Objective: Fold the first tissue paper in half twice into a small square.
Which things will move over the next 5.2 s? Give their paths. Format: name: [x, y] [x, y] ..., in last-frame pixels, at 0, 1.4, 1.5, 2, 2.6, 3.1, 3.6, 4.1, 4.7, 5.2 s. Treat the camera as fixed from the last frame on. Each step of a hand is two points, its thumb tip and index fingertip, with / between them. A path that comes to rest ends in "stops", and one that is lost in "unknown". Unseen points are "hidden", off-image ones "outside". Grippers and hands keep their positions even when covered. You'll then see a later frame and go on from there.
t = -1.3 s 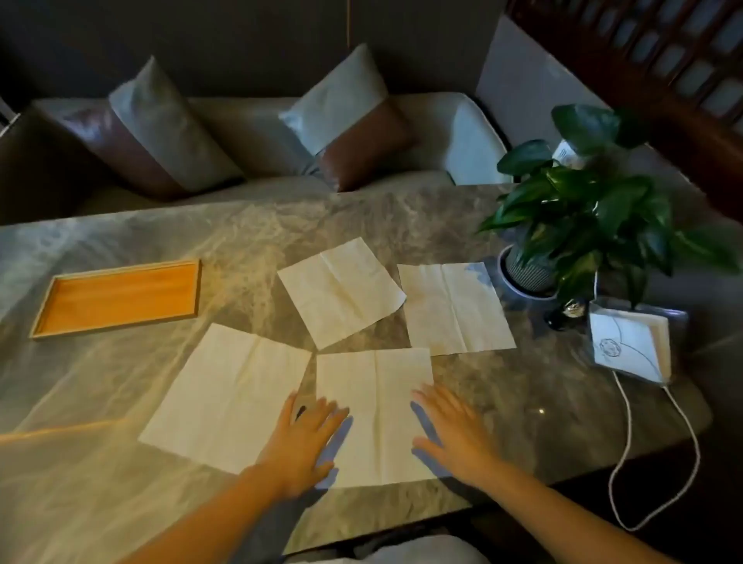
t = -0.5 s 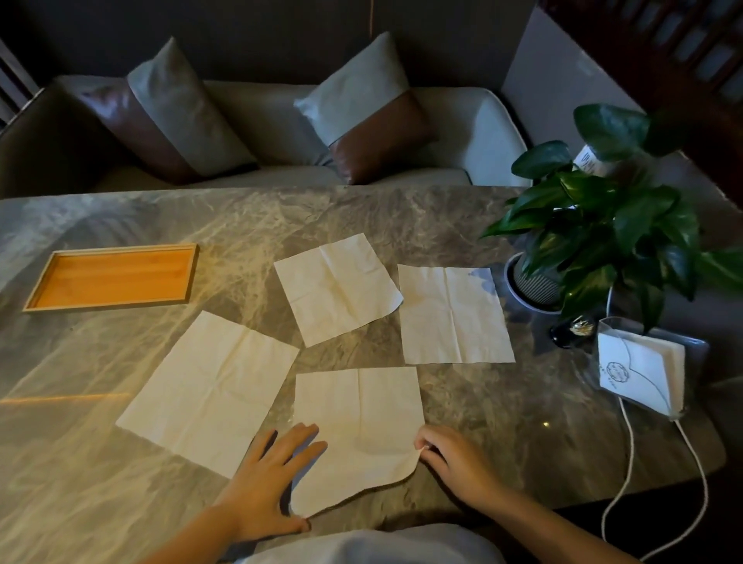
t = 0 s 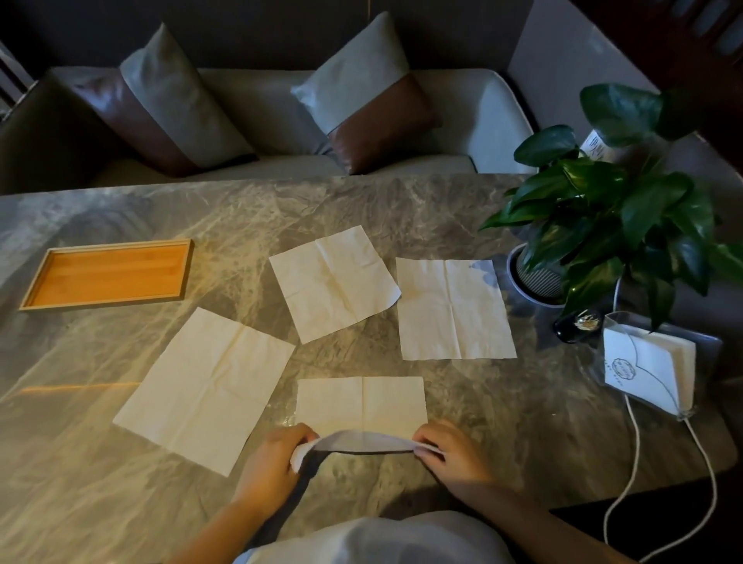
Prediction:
white tissue paper: [362, 419] [364, 423] [364, 423] [368, 406] [364, 422] [361, 423] [357, 430] [359, 427] [371, 432] [368, 436]
left hand: [318, 445]/[319, 449] [336, 458]/[329, 459] [318, 458]/[310, 461] [345, 441]/[334, 411] [350, 439]/[339, 392] [326, 459]/[339, 435] [329, 449]/[338, 443] [328, 455]/[335, 456] [340, 449]/[338, 449] [336, 455]/[335, 437]
right hand: [415, 449]/[412, 444] [381, 427]/[408, 460] [399, 422]/[420, 458] [342, 471]/[340, 487] [397, 474]/[386, 449] [398, 464]/[390, 446] [396, 454]/[387, 449] [401, 455]/[390, 454] [398, 441]/[395, 440] [396, 437]/[399, 442]

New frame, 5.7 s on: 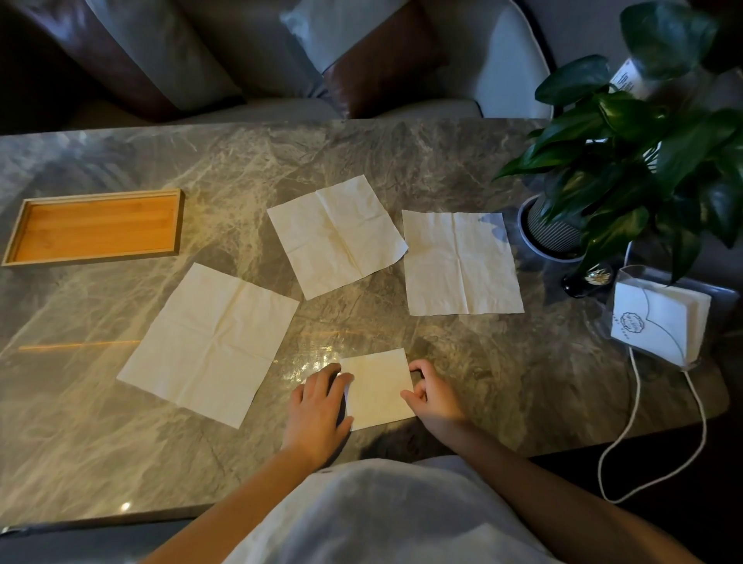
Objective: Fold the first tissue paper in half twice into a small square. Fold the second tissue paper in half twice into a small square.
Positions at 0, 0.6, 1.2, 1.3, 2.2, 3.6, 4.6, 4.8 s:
white tissue paper: [210, 343] [210, 343] [210, 343] [210, 343] [210, 343] [177, 354] [186, 378] [197, 373]
left hand: [355, 416]/[349, 375] [359, 433]/[361, 389] [356, 419]/[360, 376] [354, 420]/[358, 377] [354, 420]/[346, 362] [163, 419]/[166, 369] [130, 422]/[144, 386] [156, 408]/[164, 391]
right hand: [401, 391]/[405, 367] [395, 396]/[396, 365] [404, 409]/[388, 366] [409, 408]/[395, 365] [410, 406]/[408, 357] [218, 426]/[235, 388] [258, 397]/[254, 401] [266, 397]/[262, 399]

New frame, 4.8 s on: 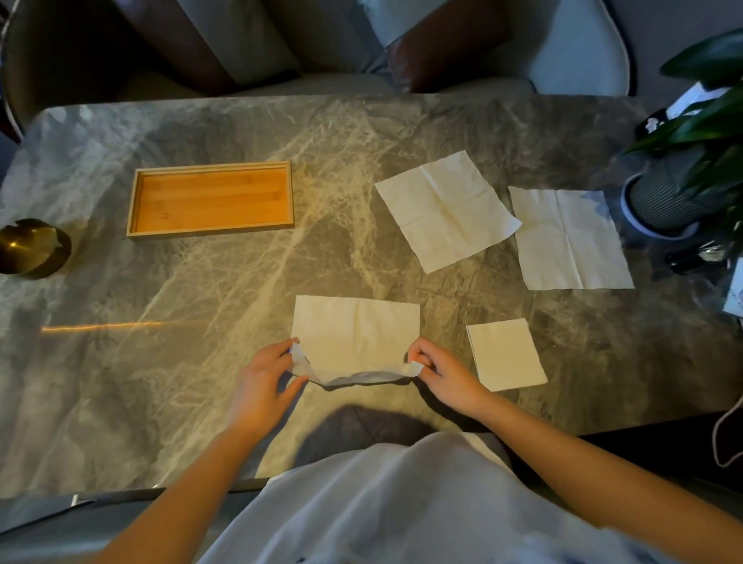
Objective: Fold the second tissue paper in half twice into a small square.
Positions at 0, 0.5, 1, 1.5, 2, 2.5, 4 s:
white tissue paper: [356, 341] [357, 348] [354, 358] [354, 359] [356, 358] [354, 359] [362, 346]
left hand: [303, 376]/[306, 359] [300, 368]/[296, 372] [301, 382]/[294, 360] [302, 378]/[290, 355] [313, 381]/[297, 344] [340, 382]/[332, 336] [323, 368]/[337, 342]
right hand: [410, 365]/[410, 367] [417, 356]/[412, 340] [408, 371]/[408, 345] [409, 366]/[414, 349] [410, 357]/[419, 327] [384, 374]/[371, 327] [390, 370]/[386, 366]

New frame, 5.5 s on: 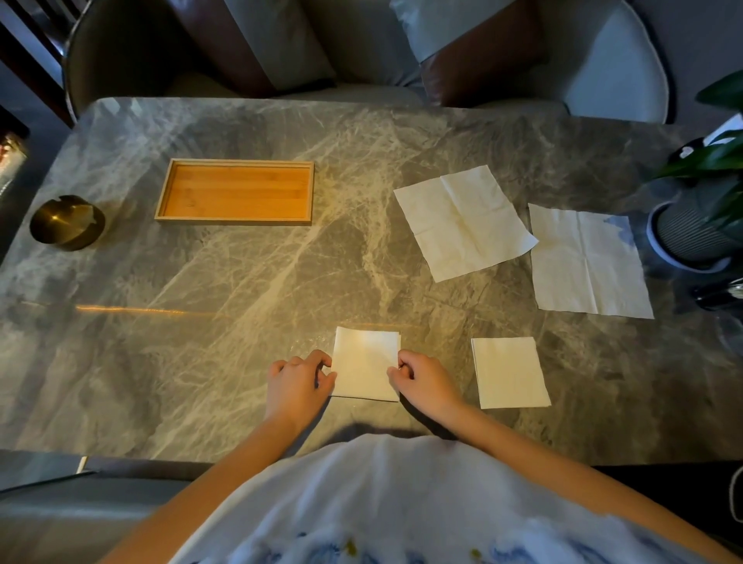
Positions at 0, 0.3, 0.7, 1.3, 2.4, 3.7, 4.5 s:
white tissue paper: [366, 364] [366, 363] [364, 366] [367, 367] [392, 377] [516, 370] [513, 371]
left hand: [329, 367]/[329, 364] [331, 369]/[326, 351] [347, 389]/[352, 346] [331, 383]/[321, 346] [372, 379]/[378, 376] [479, 373]/[480, 367] [474, 372]/[472, 359]
right hand: [391, 370]/[407, 381] [392, 367]/[403, 353] [374, 392]/[370, 341] [405, 389]/[393, 338] [412, 385]/[415, 340] [539, 375]/[548, 366] [536, 376]/[544, 367]

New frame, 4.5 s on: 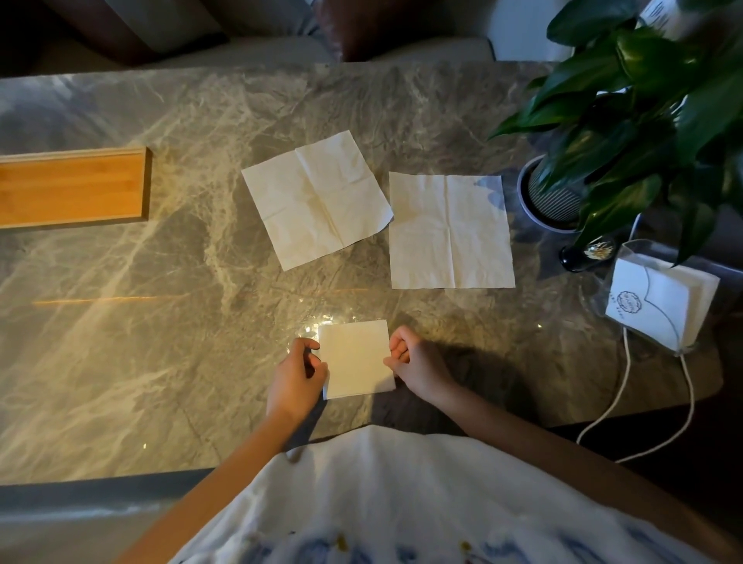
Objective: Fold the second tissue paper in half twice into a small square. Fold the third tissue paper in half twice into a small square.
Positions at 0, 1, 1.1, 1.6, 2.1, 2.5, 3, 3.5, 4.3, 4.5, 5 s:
white tissue paper: [317, 200] [317, 200] [317, 200] [317, 200] [317, 200] [314, 199] [298, 209] [277, 243] [253, 297] [253, 300] [260, 305]
left hand: [319, 362]/[318, 349] [343, 388]/[338, 339] [342, 388]/[339, 337] [322, 392]/[320, 339] [286, 312]/[283, 276] [289, 276]/[290, 246] [267, 262]/[266, 256] [223, 296]/[224, 294] [194, 353]/[194, 354] [205, 363]/[201, 345] [191, 343]/[196, 335]
right hand: [385, 360]/[392, 350] [370, 383]/[356, 333] [376, 386]/[360, 334] [394, 386]/[380, 331] [375, 265]/[376, 243] [379, 233]/[379, 208] [370, 240]/[363, 223] [334, 263]/[332, 263] [312, 312]/[310, 304] [313, 309]/[315, 308] [313, 300]/[318, 289]

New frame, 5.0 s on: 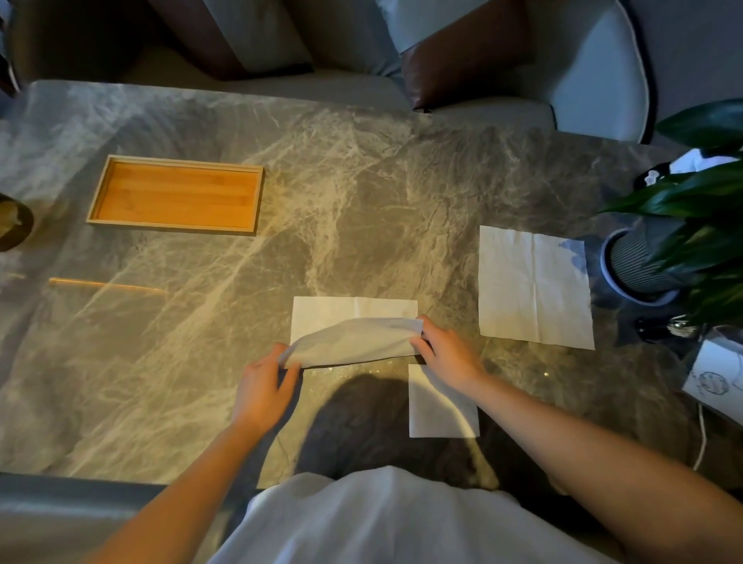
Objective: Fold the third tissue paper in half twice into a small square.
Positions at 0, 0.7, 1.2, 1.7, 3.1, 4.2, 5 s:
white tissue paper: [354, 333] [360, 332] [360, 335] [361, 335] [338, 325] [336, 343] [345, 357]
left hand: [295, 362]/[298, 355] [304, 364]/[299, 359] [308, 362]/[296, 338] [312, 356]/[293, 326] [338, 346]/[331, 314] [310, 381]/[320, 354] [312, 386]/[310, 392]
right hand: [413, 337]/[413, 326] [418, 330]/[423, 327] [418, 343]/[424, 314] [420, 341]/[423, 316] [370, 367]/[377, 362] [380, 372]/[371, 371] [375, 379]/[374, 370]

